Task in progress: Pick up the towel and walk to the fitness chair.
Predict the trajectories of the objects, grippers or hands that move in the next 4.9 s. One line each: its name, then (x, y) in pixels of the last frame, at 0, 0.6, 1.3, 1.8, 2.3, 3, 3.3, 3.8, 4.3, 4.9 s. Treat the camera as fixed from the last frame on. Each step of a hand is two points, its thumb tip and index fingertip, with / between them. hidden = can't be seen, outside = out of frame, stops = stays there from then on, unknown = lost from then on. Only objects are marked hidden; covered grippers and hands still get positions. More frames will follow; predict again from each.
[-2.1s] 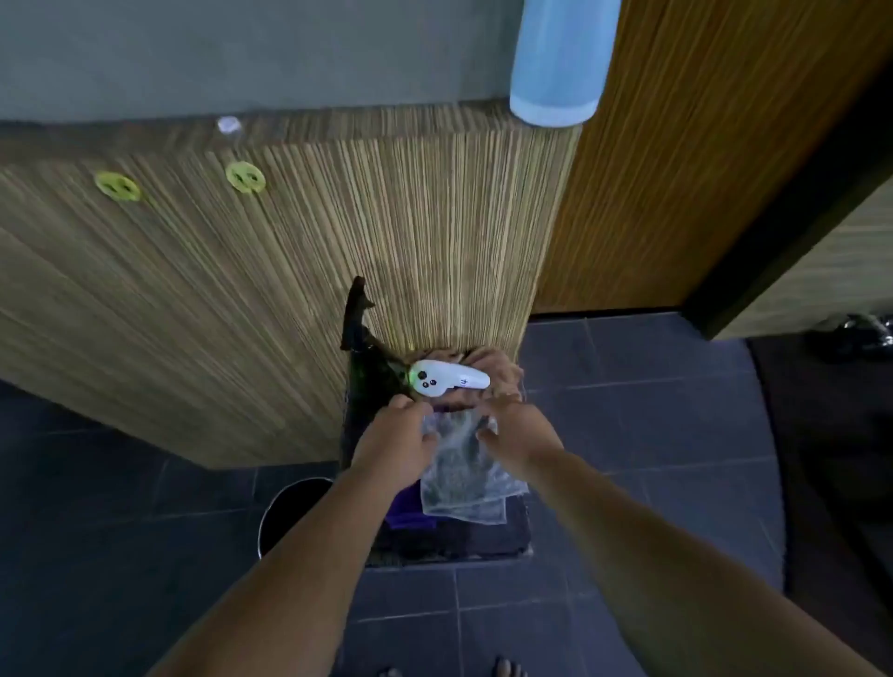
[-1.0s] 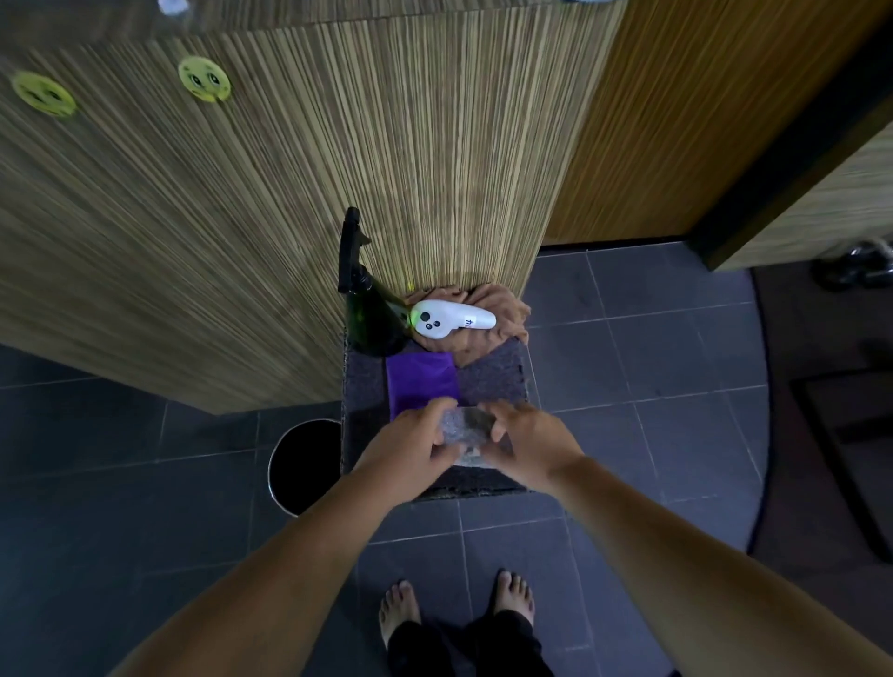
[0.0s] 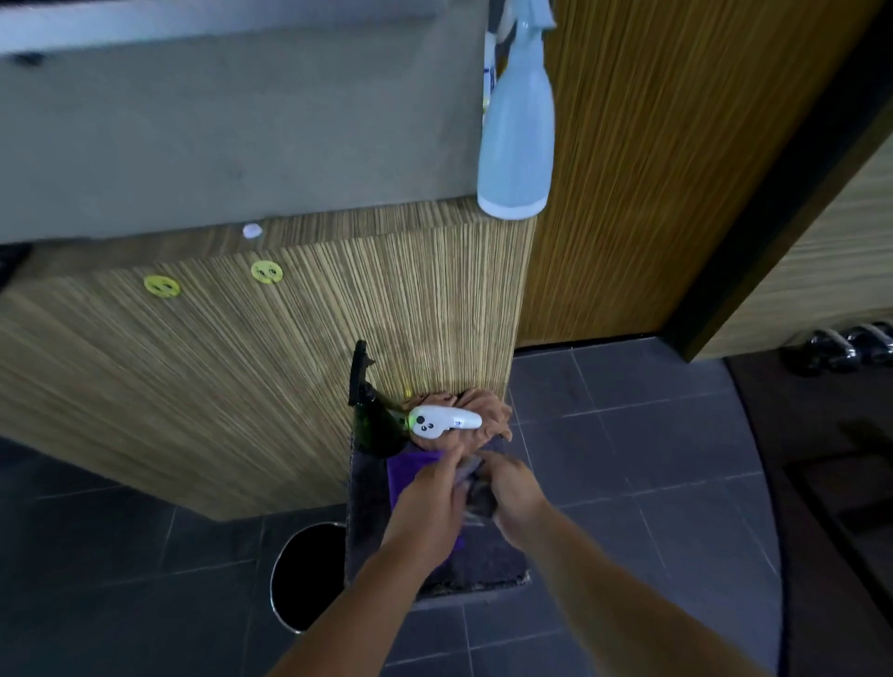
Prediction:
small gray towel: (476, 489) (512, 476) outside hidden hidden hidden hidden hidden hidden hidden
left hand: (466, 486)/(464, 436) (469, 501)/(471, 445) outside unknown
right hand: (480, 469)/(465, 472) (523, 449)/(520, 447) outside unknown

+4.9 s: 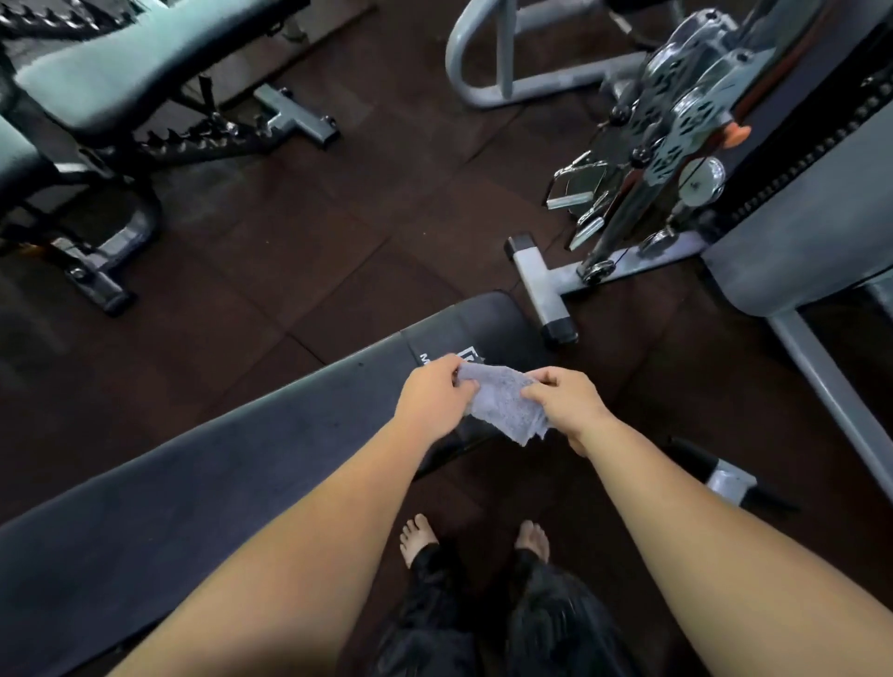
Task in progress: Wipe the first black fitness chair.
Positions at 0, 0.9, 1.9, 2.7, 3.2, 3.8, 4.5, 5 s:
small gray towel: (502, 399) (492, 351) (489, 309) (469, 329) (492, 378) (525, 363) (473, 329) (463, 373)
left hand: (469, 384)/(464, 386) (455, 333)/(456, 323) (424, 357)/(412, 332) (392, 376)/(375, 350) (401, 382)/(389, 354) (406, 387)/(394, 360) stops
right hand: (527, 396)/(519, 392) (488, 357)/(478, 336) (463, 316)/(481, 290) (458, 332)/(466, 305) (481, 375)/(486, 346) (506, 356)/(527, 334) (468, 334)/(479, 308) (452, 394)/(457, 361)

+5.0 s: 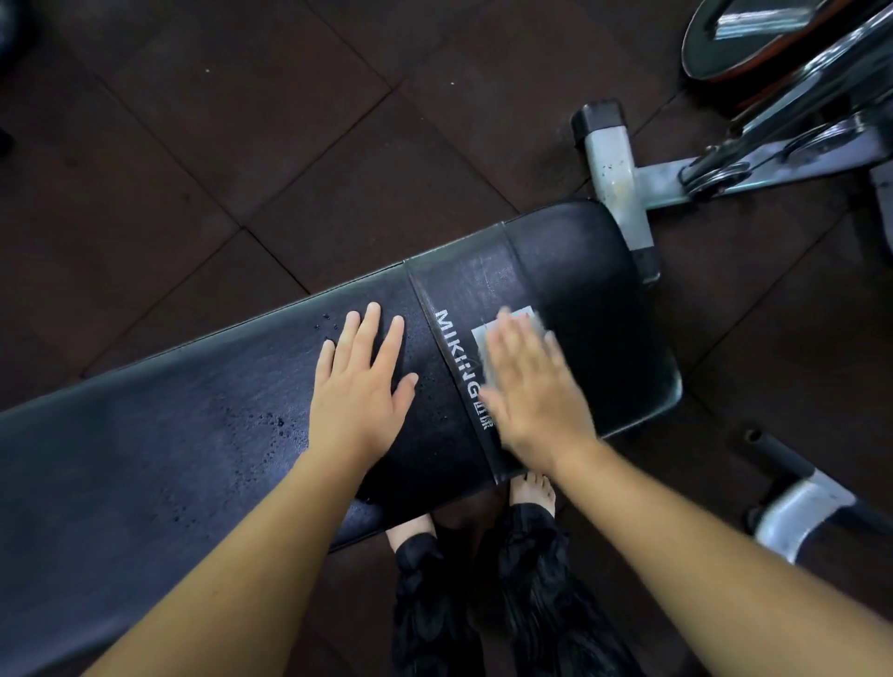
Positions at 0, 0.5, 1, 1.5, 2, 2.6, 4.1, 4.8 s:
small gray towel: (511, 356) (428, 358) (339, 359) (344, 340) (349, 338) (252, 386) (325, 493) (326, 453)
left hand: (405, 374)/(387, 321) (325, 391)/(294, 343) (239, 411)/(209, 368) (238, 410)/(208, 364) (243, 410)/(211, 364) (179, 425)/(157, 375) (174, 428)/(148, 379) (118, 459)/(105, 408)
right hand: (488, 391)/(502, 332) (410, 409)/(414, 347) (310, 364)/(323, 304) (306, 355)/(320, 295) (310, 345)/(331, 285) (224, 404)/(236, 342) (302, 493)/(328, 434) (294, 441)/(342, 392)

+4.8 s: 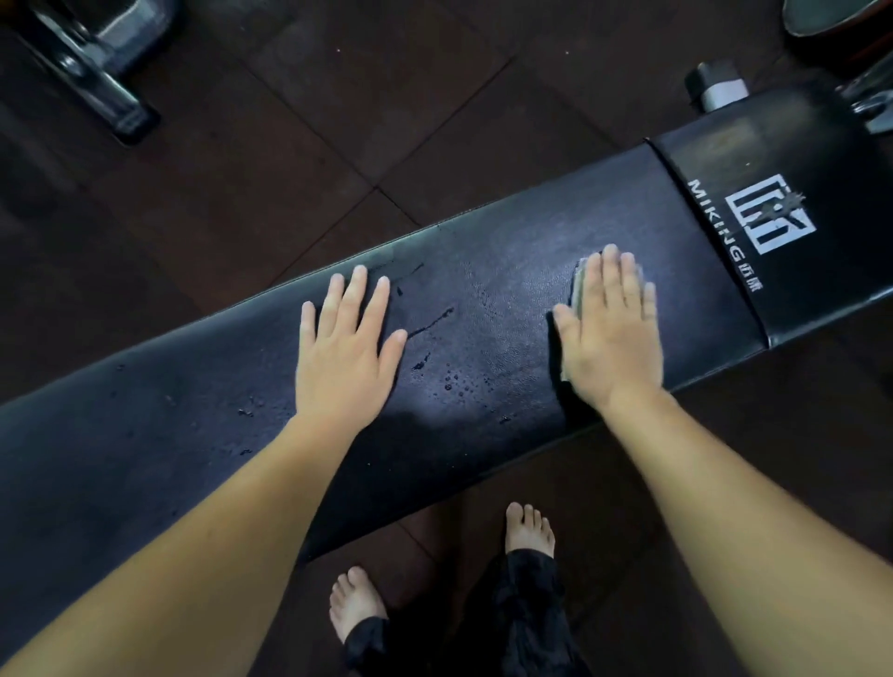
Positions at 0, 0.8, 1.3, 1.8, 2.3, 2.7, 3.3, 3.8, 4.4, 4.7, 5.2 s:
small gray towel: (597, 318) (455, 375) (412, 349) (417, 321) (436, 375) (350, 461) (348, 363) (326, 322) (279, 331) (263, 419) (289, 450)
left hand: (391, 328)/(371, 281) (347, 352)/(329, 305) (296, 358)/(277, 314) (286, 370)/(266, 323) (286, 372)/(265, 326) (282, 381)/(263, 333) (196, 420)/(177, 370) (142, 431)/(120, 385) stops
right hand: (571, 303)/(608, 258) (440, 406)/(424, 344) (404, 356)/(391, 297) (399, 350)/(392, 292) (427, 384)/(424, 324) (347, 477)/(345, 411) (327, 359)/(340, 301) (295, 322)/(306, 266) (235, 336)/(260, 275) (248, 424)/(242, 361) (267, 473)/(263, 407)

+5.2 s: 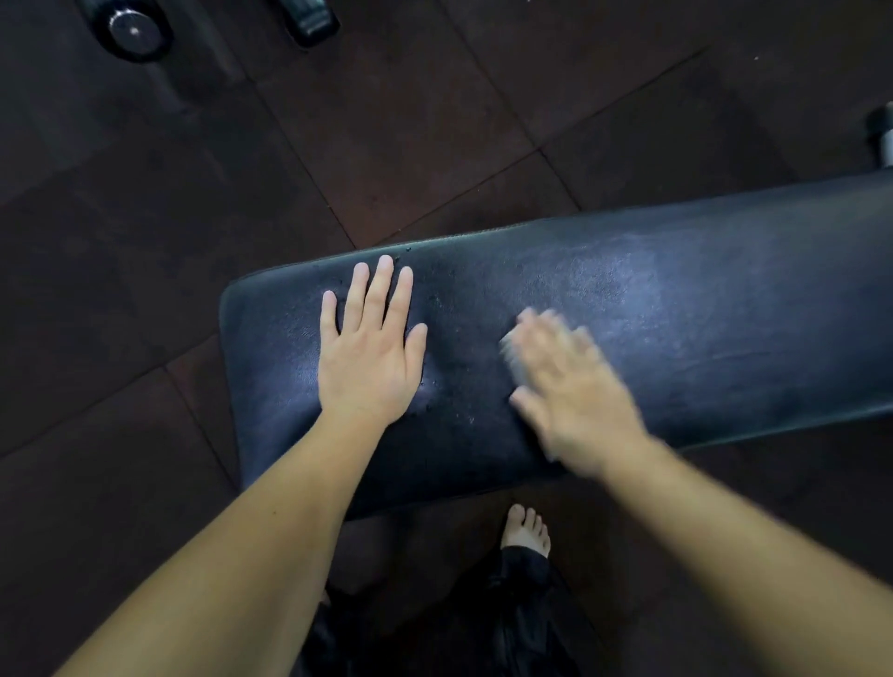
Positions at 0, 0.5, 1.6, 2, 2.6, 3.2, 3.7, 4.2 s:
small gray towel: (544, 374) (471, 422) (442, 282) (388, 340) (340, 291) (256, 345) (272, 405) (290, 472)
left hand: (411, 322)/(393, 270) (367, 338)/(355, 285) (260, 323)/(228, 286) (233, 316)/(209, 282) (220, 325)/(213, 298) (169, 325)/(216, 309) unknown
right hand: (517, 391)/(519, 329) (453, 414)/(471, 351) (415, 270)/(448, 220) (363, 343)/(376, 284) (309, 283)/(332, 229) (218, 376)/(220, 317) unknown

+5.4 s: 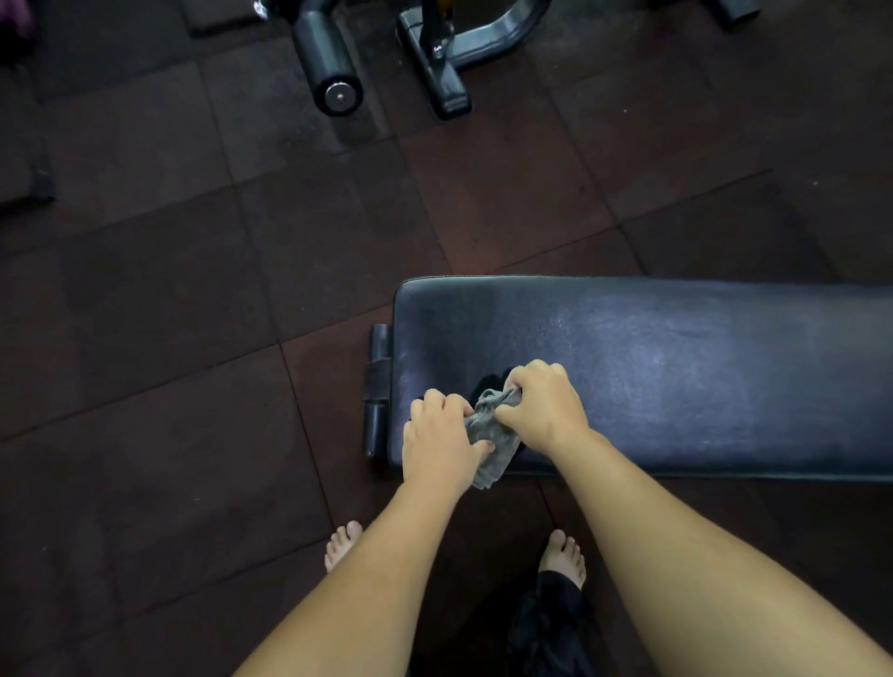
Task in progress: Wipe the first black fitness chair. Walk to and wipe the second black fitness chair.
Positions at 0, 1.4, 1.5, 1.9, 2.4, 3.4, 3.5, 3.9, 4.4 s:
small gray towel: (493, 436) outside outside outside outside outside outside outside outside
left hand: (489, 438)/(469, 413) outside outside outside outside outside outside outside outside
right hand: (505, 411)/(508, 404) outside outside outside outside outside outside outside outside

